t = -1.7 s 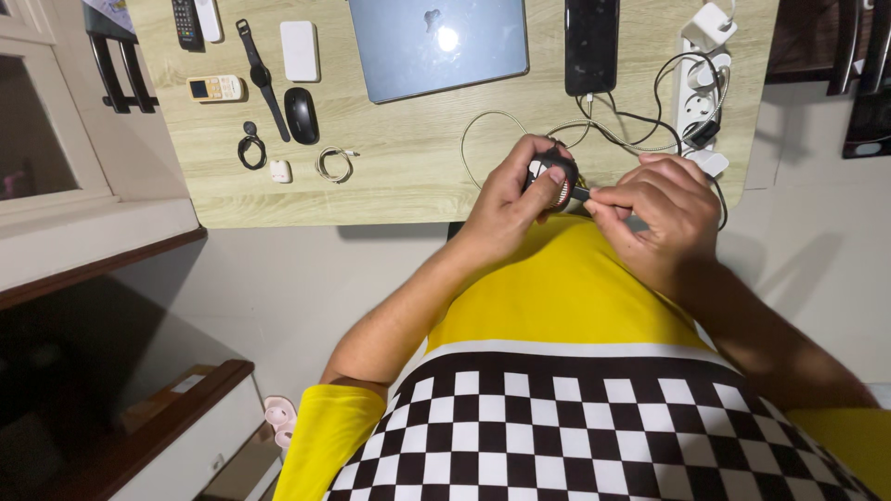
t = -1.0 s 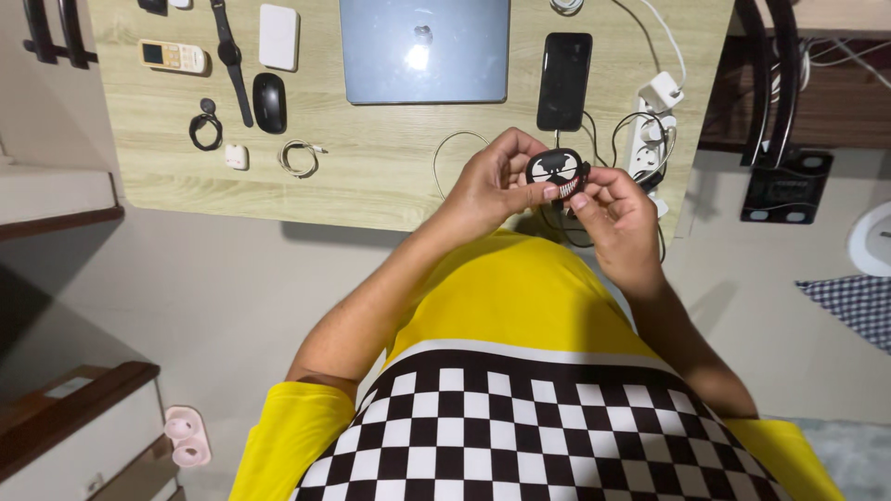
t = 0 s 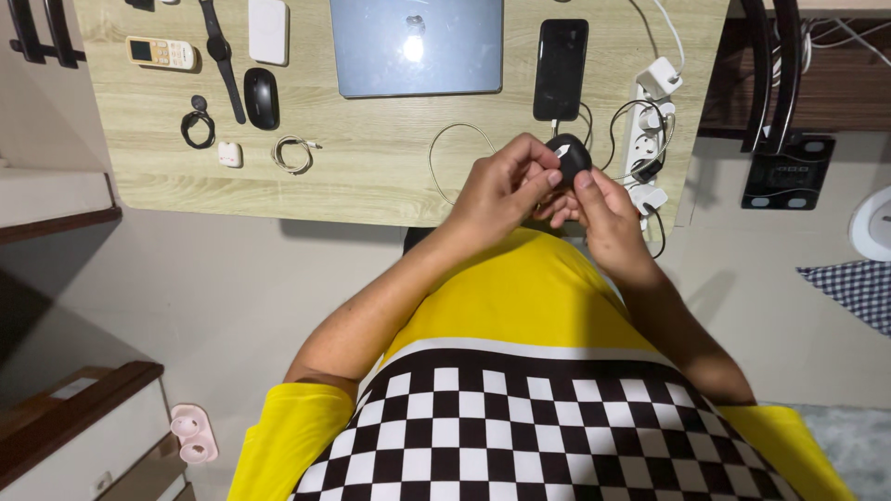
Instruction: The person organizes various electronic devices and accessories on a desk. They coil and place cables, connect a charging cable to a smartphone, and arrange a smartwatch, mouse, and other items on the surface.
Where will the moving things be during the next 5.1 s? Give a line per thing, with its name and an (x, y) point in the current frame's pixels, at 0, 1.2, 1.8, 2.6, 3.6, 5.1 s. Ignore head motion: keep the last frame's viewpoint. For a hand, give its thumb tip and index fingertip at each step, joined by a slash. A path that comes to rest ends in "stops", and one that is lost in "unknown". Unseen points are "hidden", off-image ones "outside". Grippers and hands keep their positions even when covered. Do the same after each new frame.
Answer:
black Venom-face earbuds case: (568, 156) (608, 102) outside outside hidden hidden
black charging cable: (613, 136) (662, 103) (676, 79) (639, 68) hidden hidden
left hand: (558, 172)/(552, 167) (562, 165)/(560, 133) (523, 177)/(518, 165) (536, 182)/(527, 186) (264, 334)/(272, 329) (116, 185)/(122, 181)
right hand: (580, 171)/(547, 173) (600, 129)/(604, 99) (616, 8)/outside (571, 142)/(571, 140) (261, 332)/(273, 326) (177, 89)/(189, 57)

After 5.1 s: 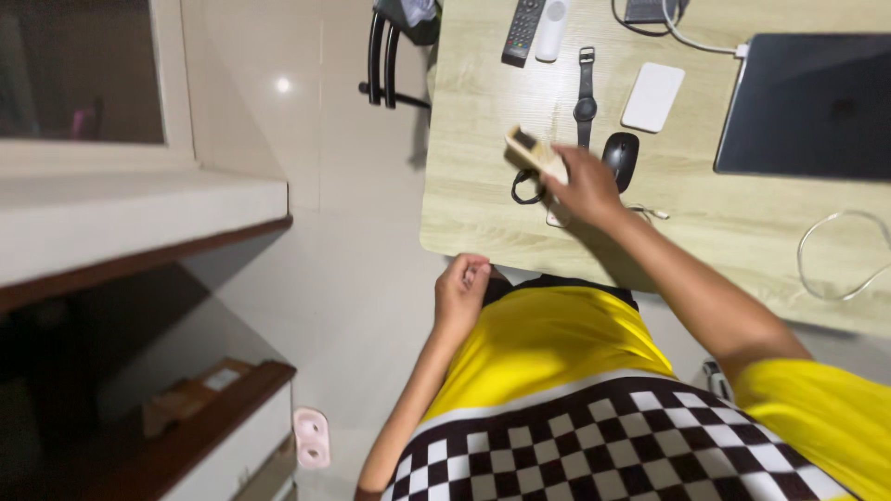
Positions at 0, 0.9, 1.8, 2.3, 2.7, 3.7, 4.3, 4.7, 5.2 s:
cream air-conditioner remote: (537, 153) (494, 201) (627, 195) stops
black TV remote: (523, 28) (523, 28) (523, 28) outside (502, 209) (617, 270) (624, 256) stops
small black battery cover: hidden hidden hidden hidden (515, 209) (635, 247) (712, 272) (733, 252) (762, 260)
left hand: (488, 266)/(485, 260) (485, 228)/(487, 192) (469, 225)/(465, 202) (451, 235)/(446, 220) (440, 196)/(457, 200) (590, 289)/(580, 267) (610, 272)/(604, 269) (604, 275)/(607, 266) (616, 277)/(611, 263)
right hand: (543, 178)/(555, 147) (524, 215)/(523, 182) (528, 51)/(555, 35) (539, 31)/(562, 16) (530, 195)/(519, 208) (624, 289)/(644, 255) (704, 266)/(708, 252) (735, 250)/(743, 240) (639, 272)/(654, 238)

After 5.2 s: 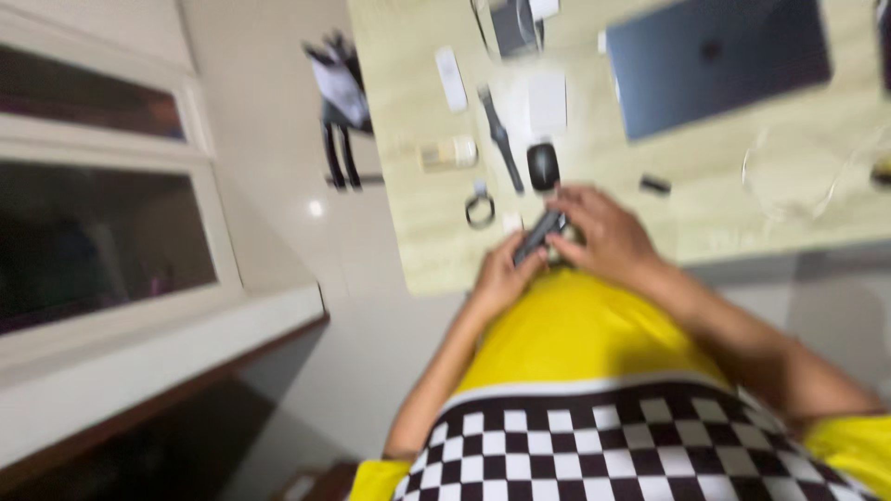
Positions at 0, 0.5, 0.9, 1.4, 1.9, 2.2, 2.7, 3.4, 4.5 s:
black TV remote: (537, 238) (545, 224) (547, 223) (564, 222) (559, 224) (543, 248) (547, 252) (522, 244) (534, 228)
left hand: (544, 254)/(540, 245) (544, 244)/(533, 236) (545, 238)/(534, 230) (561, 238)/(557, 229) (562, 237)/(557, 231) (552, 260)/(550, 251) (551, 268)/(554, 265) (519, 263)/(524, 258) (545, 241)/(536, 220)
right hand: (557, 242)/(556, 208) (555, 229)/(555, 204) (557, 228)/(556, 201) (574, 226)/(579, 204) (578, 219)/(575, 204) (561, 249)/(555, 226) (562, 255)/(557, 240) (575, 230)/(578, 224) (552, 221)/(537, 210)

